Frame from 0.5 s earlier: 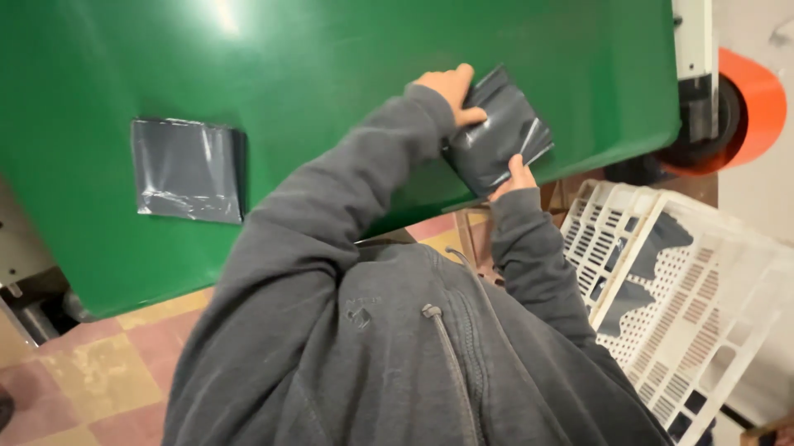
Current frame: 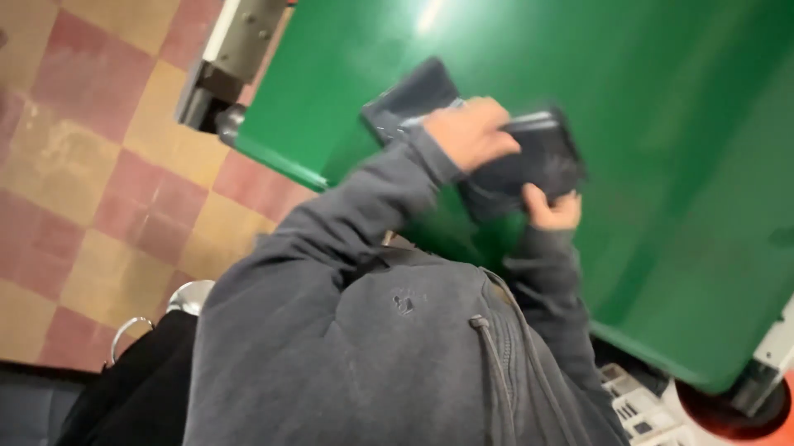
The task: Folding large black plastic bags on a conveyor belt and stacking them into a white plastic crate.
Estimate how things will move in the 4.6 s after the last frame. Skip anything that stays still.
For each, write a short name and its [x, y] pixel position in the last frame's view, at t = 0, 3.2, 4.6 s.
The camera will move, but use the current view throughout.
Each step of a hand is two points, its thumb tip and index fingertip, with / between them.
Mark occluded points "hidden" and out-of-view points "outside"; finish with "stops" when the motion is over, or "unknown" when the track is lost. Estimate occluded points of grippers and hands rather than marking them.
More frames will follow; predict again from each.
black plastic bag: hidden [400, 152] [443, 62]
left hand: [514, 146]/[502, 122] [375, 287]/[364, 257] outside
right hand: [529, 187]/[543, 171] outside/[653, 438] [530, 44]/[543, 38]

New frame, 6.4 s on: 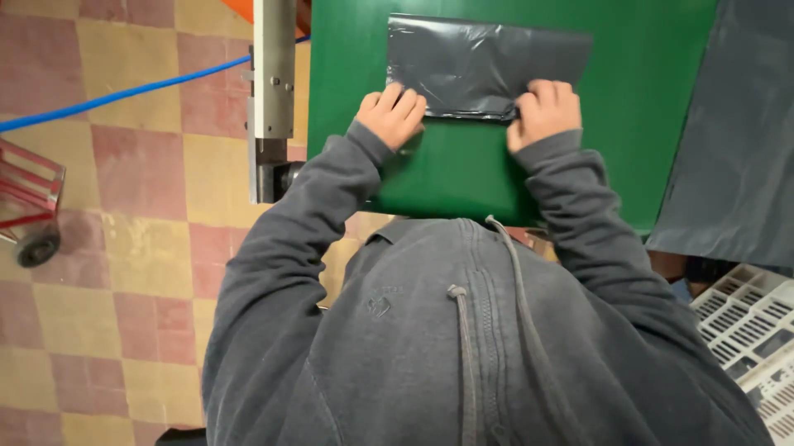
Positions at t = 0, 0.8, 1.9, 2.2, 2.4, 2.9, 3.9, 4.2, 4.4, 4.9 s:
black plastic bag: [484, 69] [527, 96] [539, 99] [539, 99] [539, 99] [539, 99] [539, 99] [539, 99] [539, 99] [506, 137]
black plastic bag: [738, 136] [738, 136] [763, 130] [700, 109] [697, 107] [737, 122] [745, 144] [728, 153] [788, 161] [516, 105]
left hand: [416, 121]/[417, 101] [483, 76]/[460, 73] [716, 66]/[703, 63] [665, 19]/[660, 11] [660, 20]/[646, 11] [654, 43]/[681, 70] [729, 103]/[691, 134] [725, 121]/[710, 103] [757, 128]/[759, 120] [495, 87]/[470, 53]
right hand: [515, 120]/[513, 98] [538, 135]/[521, 133] outside unknown

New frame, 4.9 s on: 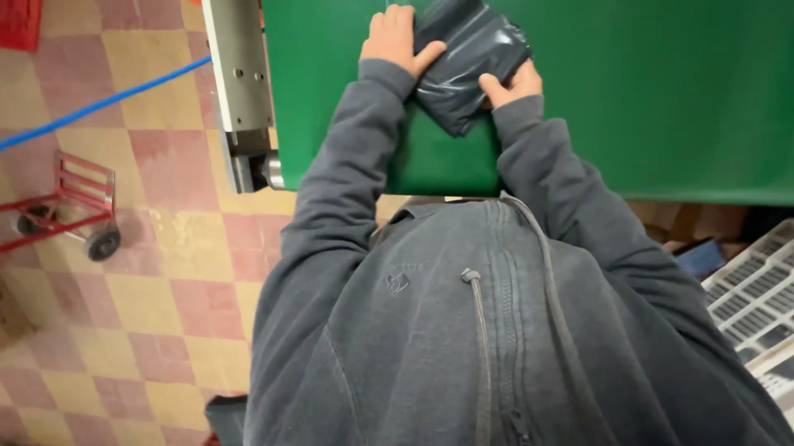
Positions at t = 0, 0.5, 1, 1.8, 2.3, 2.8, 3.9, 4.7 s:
black plastic bag: [471, 59] [477, 179] [725, 409] hidden hidden hidden hidden hidden
black plastic bag: hidden hidden hidden [434, 139] [434, 139] [420, 131] outside [430, 11]
left hand: [441, 43]/[409, 9] [471, 155]/[475, 135] [604, 284]/[641, 266] [493, 217]/[493, 196] [371, 162]/[376, 143] [357, 214]/[357, 207] outside [379, 91]/[377, 77]
right hand: [482, 75]/[492, 52] [503, 174]/[555, 129] [687, 435]/[721, 423] [702, 398]/[696, 402] [492, 227]/[487, 199] [518, 209]/[513, 200] outside [405, 98]/[388, 51]

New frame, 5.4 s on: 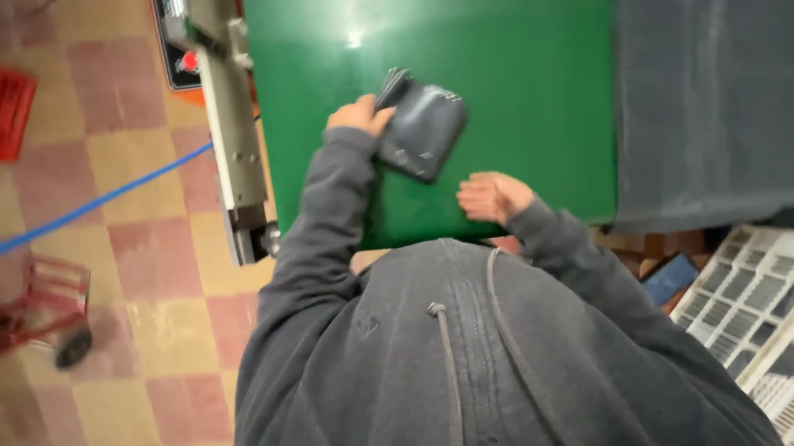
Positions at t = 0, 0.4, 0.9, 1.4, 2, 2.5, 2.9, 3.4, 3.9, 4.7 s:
black plastic bag: [422, 128] [378, 131] [378, 131] [378, 131] [378, 131] [378, 131] [378, 131] [378, 131] [378, 131] hidden
black plastic bag: [707, 111] [707, 111] [646, 110] [591, 117] [596, 125] [590, 153] [591, 151] [591, 151] [553, 118] [416, 185]
left hand: [391, 109]/[370, 107] [490, 179]/[499, 134] [616, 214]/[651, 205] [575, 40]/[561, 41] [592, 72]/[595, 81] [538, 109]/[524, 90] [536, 200]/[532, 193] [590, 130]/[568, 119] [507, 136]/[499, 114] [429, 197]/[437, 186]
right hand: [501, 178]/[475, 179] [662, 225]/[626, 223] [690, 263]/[715, 234] [708, 81]/[729, 65] [682, 68]/[699, 53] [646, 191]/[643, 179] [554, 195]/[566, 164] [623, 175]/[615, 168] [564, 144]/[579, 119] [464, 200]/[478, 155]

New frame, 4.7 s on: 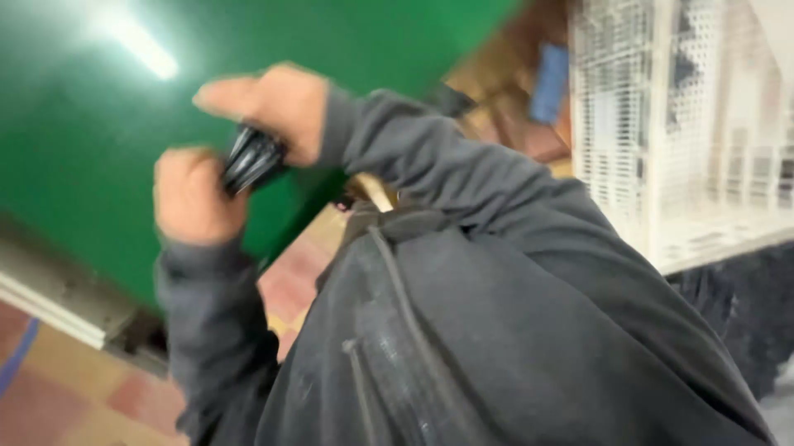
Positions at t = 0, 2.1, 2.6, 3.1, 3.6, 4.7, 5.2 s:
black plastic bag: hidden [182, 311] [182, 311] [121, 326] [128, 421] outside outside
left hand: [240, 169]/[224, 156] [330, 326]/[324, 329] [275, 196]/[275, 188] [268, 207]/[278, 202] [243, 214]/[261, 206] [254, 231]/[255, 229] [68, 142]/[51, 133]

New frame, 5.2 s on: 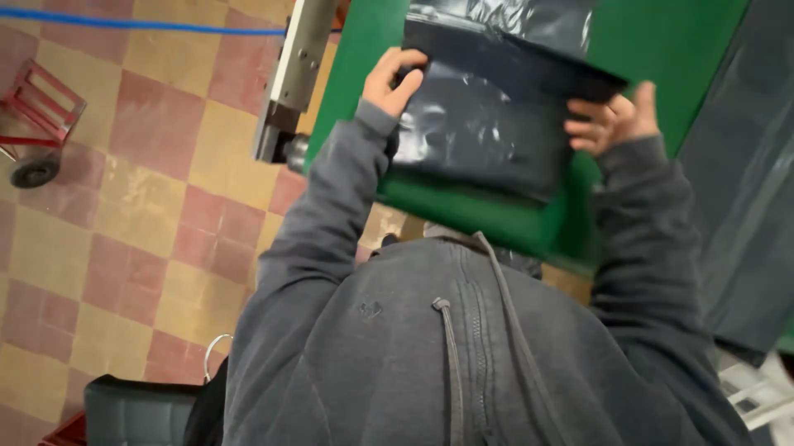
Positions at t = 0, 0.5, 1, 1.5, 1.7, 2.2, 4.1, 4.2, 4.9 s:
black plastic bag: [496, 109] [538, 25] [478, 73] [460, 109] [468, 131] [496, 137] [494, 128] stops
black plastic bag: [738, 198] [738, 198] [738, 198] [738, 198] [738, 198] [738, 198] [690, 177] [675, 185] [676, 215]
left hand: [420, 74]/[421, 60] [445, 47]/[437, 8] [371, 53]/[425, 67] [411, 160]/[414, 141] [433, 172]/[438, 169] [466, 116]/[454, 100] [647, 91]/[658, 126] [619, 88]/[638, 122] [614, 240]/[605, 224]
right hand: [655, 83]/[589, 90] [547, 33]/outside [531, 131]/[529, 126] [465, 172]/[461, 133] [446, 191]/[438, 173] [534, 209]/[516, 203] outside [783, 210]/[793, 195] [614, 241]/[631, 219]

